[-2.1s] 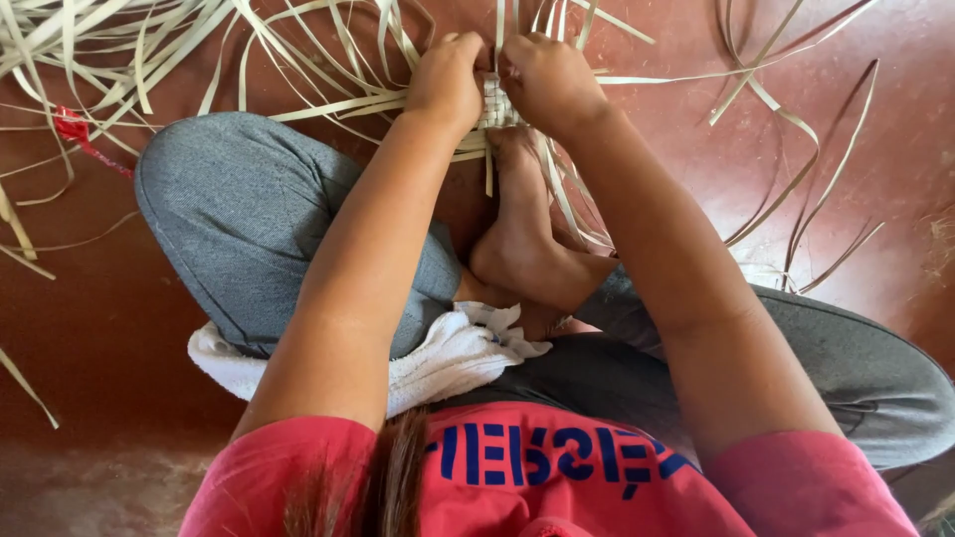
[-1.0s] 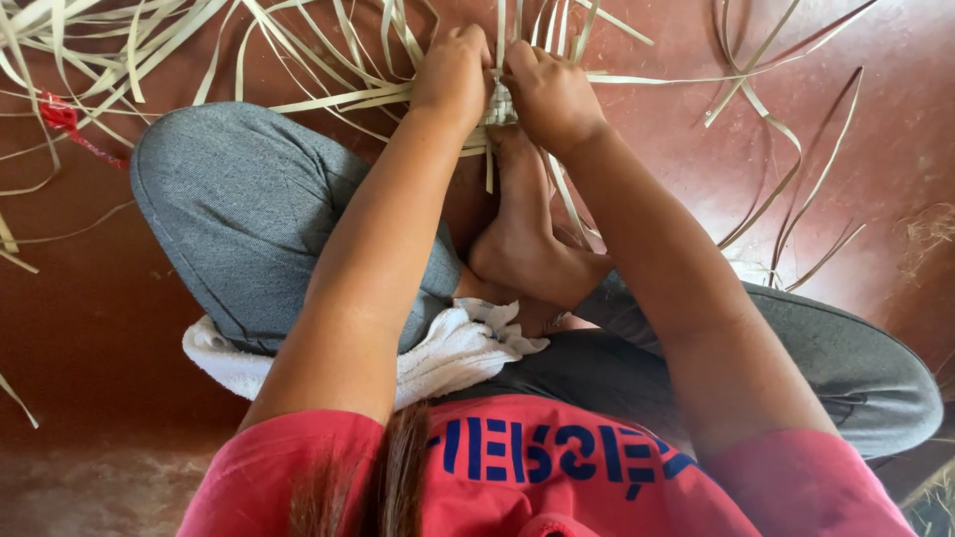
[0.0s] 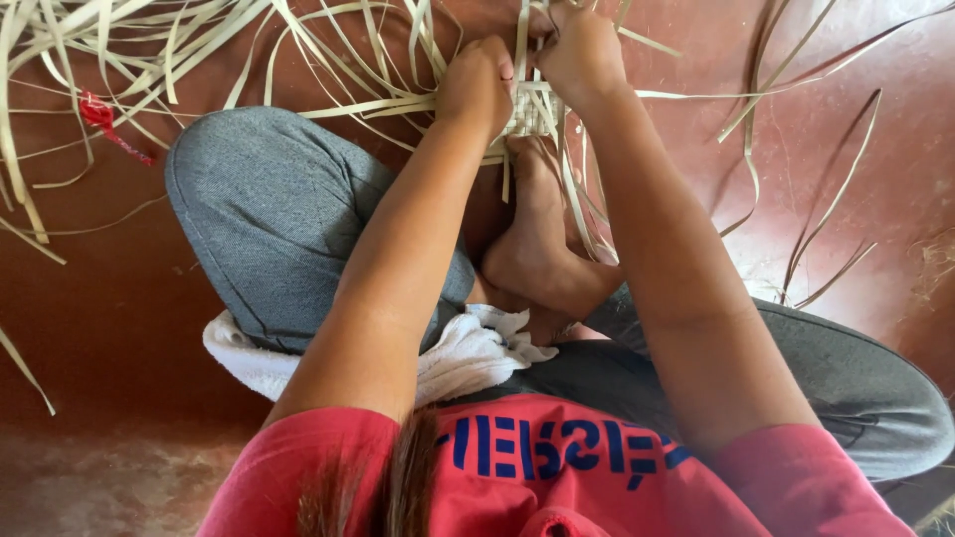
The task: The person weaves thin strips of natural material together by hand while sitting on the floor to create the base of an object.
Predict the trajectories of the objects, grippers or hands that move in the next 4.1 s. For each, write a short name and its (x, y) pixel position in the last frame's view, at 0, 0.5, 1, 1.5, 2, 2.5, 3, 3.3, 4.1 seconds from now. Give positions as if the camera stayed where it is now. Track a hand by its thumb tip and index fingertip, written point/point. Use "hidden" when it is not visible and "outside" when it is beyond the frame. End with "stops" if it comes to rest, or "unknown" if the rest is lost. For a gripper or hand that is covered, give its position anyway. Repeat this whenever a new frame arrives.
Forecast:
left hand: (489, 76)/(506, 84) (495, 84)/(512, 86) (510, 81)/(518, 84) (509, 76)/(522, 77) (519, 63)/(518, 86) (506, 77)/(521, 78) (495, 63)/(511, 77) (514, 74)/(520, 77) (497, 91)/(527, 79)
right hand: (556, 56)/(536, 45) (538, 78)/(546, 72) (527, 100)/(535, 101) (543, 99)/(575, 118) (541, 90)/(556, 98) (548, 115)/(549, 109) (547, 53)/(562, 72) (541, 47)/(544, 62) (546, 94)/(549, 96)

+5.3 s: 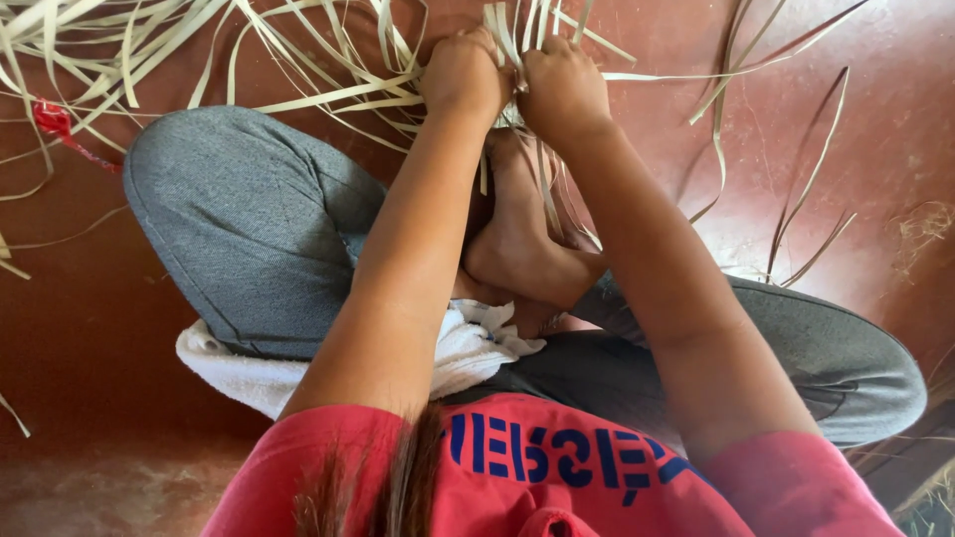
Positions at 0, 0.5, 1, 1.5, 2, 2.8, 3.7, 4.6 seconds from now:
left hand: (513, 69)/(496, 62) (498, 72)/(489, 63) (483, 79)/(493, 64) (510, 79)/(491, 55) (503, 78)/(487, 59) (512, 78)/(505, 58) (491, 75)/(496, 64) (489, 69)/(501, 76)
right hand: (528, 91)/(537, 81) (514, 74)/(538, 73) (538, 67)/(537, 60) (528, 48)/(538, 28) (527, 10)/(548, 28) (524, 52)/(539, 48) (532, 95)/(545, 92) (554, 84)/(550, 83)

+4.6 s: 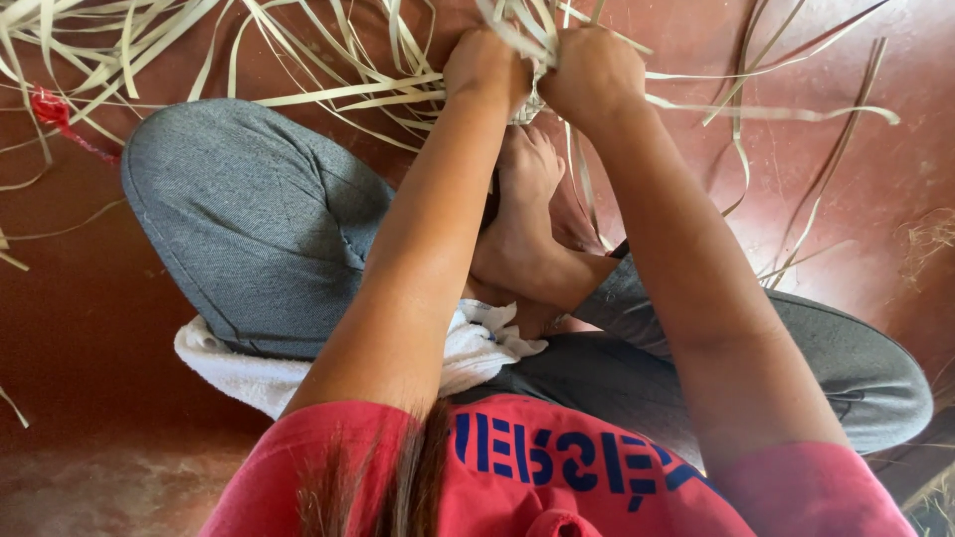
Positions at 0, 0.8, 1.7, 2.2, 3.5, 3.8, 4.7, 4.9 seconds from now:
woven base of pale leaf strips: (531, 98) (534, 96) (537, 89) (534, 91) (547, 94) (546, 90) stops
left hand: (502, 62)/(513, 70) (496, 73)/(506, 26) (533, 77)/(515, 72) (527, 74)/(517, 68) (528, 66)/(515, 52) (543, 61)/(525, 54) (546, 68)/(533, 53) (542, 74)/(525, 49)
right hand: (567, 79)/(563, 78) (543, 66)/(550, 59) (551, 46)/(570, 18) (545, 61)/(541, 50) (574, 70)/(588, 73) (571, 102)/(585, 113) (568, 29)/(591, 23) (579, 62)/(591, 47)

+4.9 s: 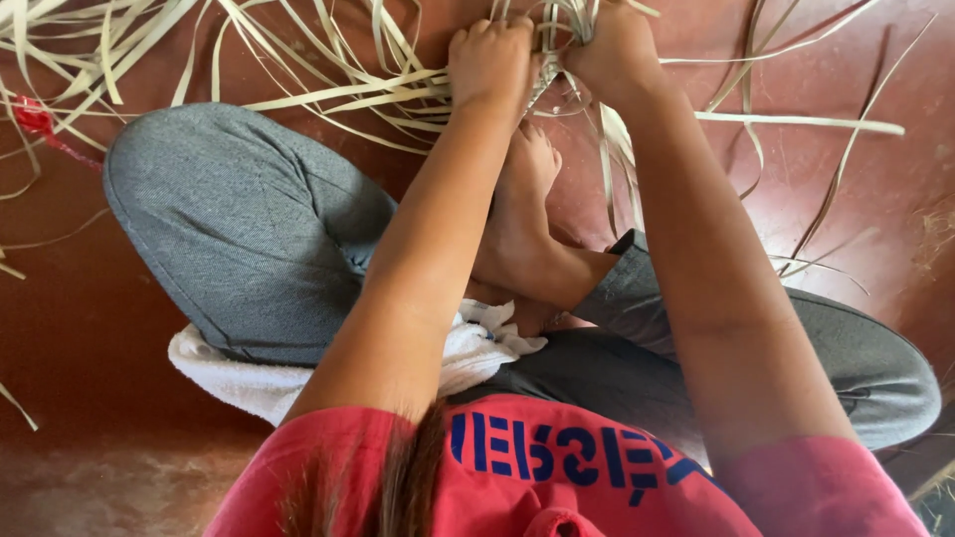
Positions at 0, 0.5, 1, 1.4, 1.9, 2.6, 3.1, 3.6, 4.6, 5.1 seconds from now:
left hand: (538, 63)/(520, 37) (552, 51)/(521, 49) (510, 55)/(526, 45) (540, 57)/(528, 51) (542, 64)/(527, 45) (541, 58)/(533, 46) (524, 62)/(528, 45) (553, 44)/(535, 41) (549, 56)/(528, 46) (552, 58)/(530, 26)
right hand: (574, 50)/(587, 34) (576, 61)/(589, 50) (573, 60)/(576, 48) (574, 36)/(594, 25) (568, 65)/(572, 42) (565, 40)/(564, 40) (566, 73)/(576, 62) (569, 39)/(609, 38) (565, 36)/(590, 28) (579, 40)/(601, 32)

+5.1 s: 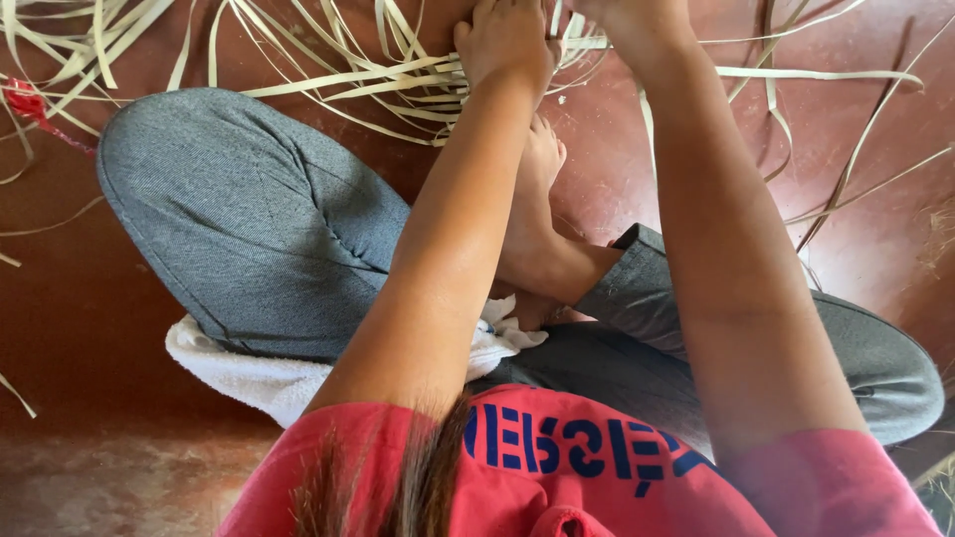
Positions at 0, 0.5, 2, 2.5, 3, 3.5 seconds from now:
left hand: (558, 42)/(536, 8) (551, 43)/(558, 29) (555, 42)/(565, 35) (557, 41)/(566, 42) (550, 44)/(570, 37) (546, 60)/(559, 40)
right hand: (586, 23)/(609, 15) (591, 25)/(616, 15) (593, 35)/(586, 37) (593, 35)/(592, 39) (590, 28)/(607, 22) (577, 60)/(584, 32)

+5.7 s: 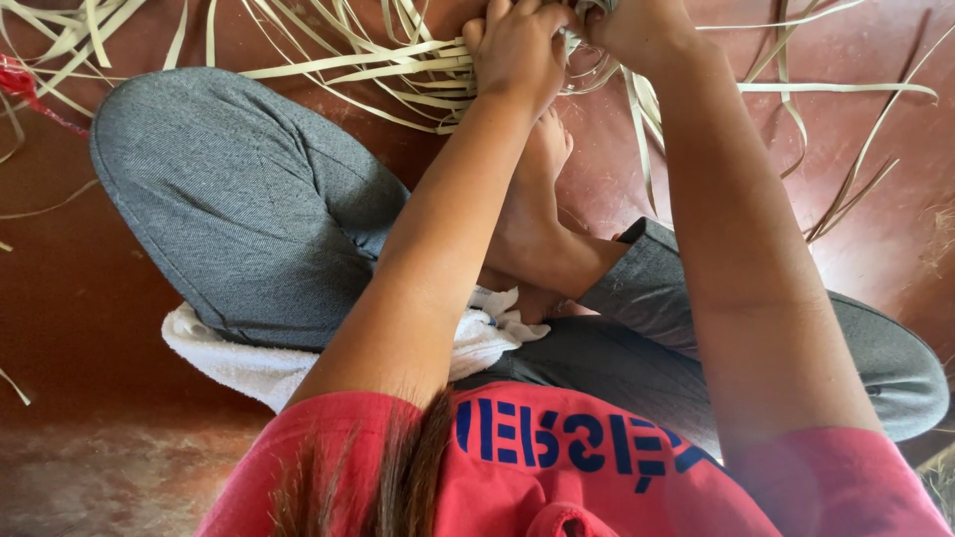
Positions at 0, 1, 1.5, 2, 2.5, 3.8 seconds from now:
woven base of pale leaf strips: (571, 48) (577, 49) (576, 53) (576, 52) (579, 54) (537, 53)
left hand: (555, 37)/(573, 32) (563, 33)/(570, 31) (563, 33)/(561, 31) (556, 28)/(565, 12) (568, 34)/outside (618, 58)/(585, 89)

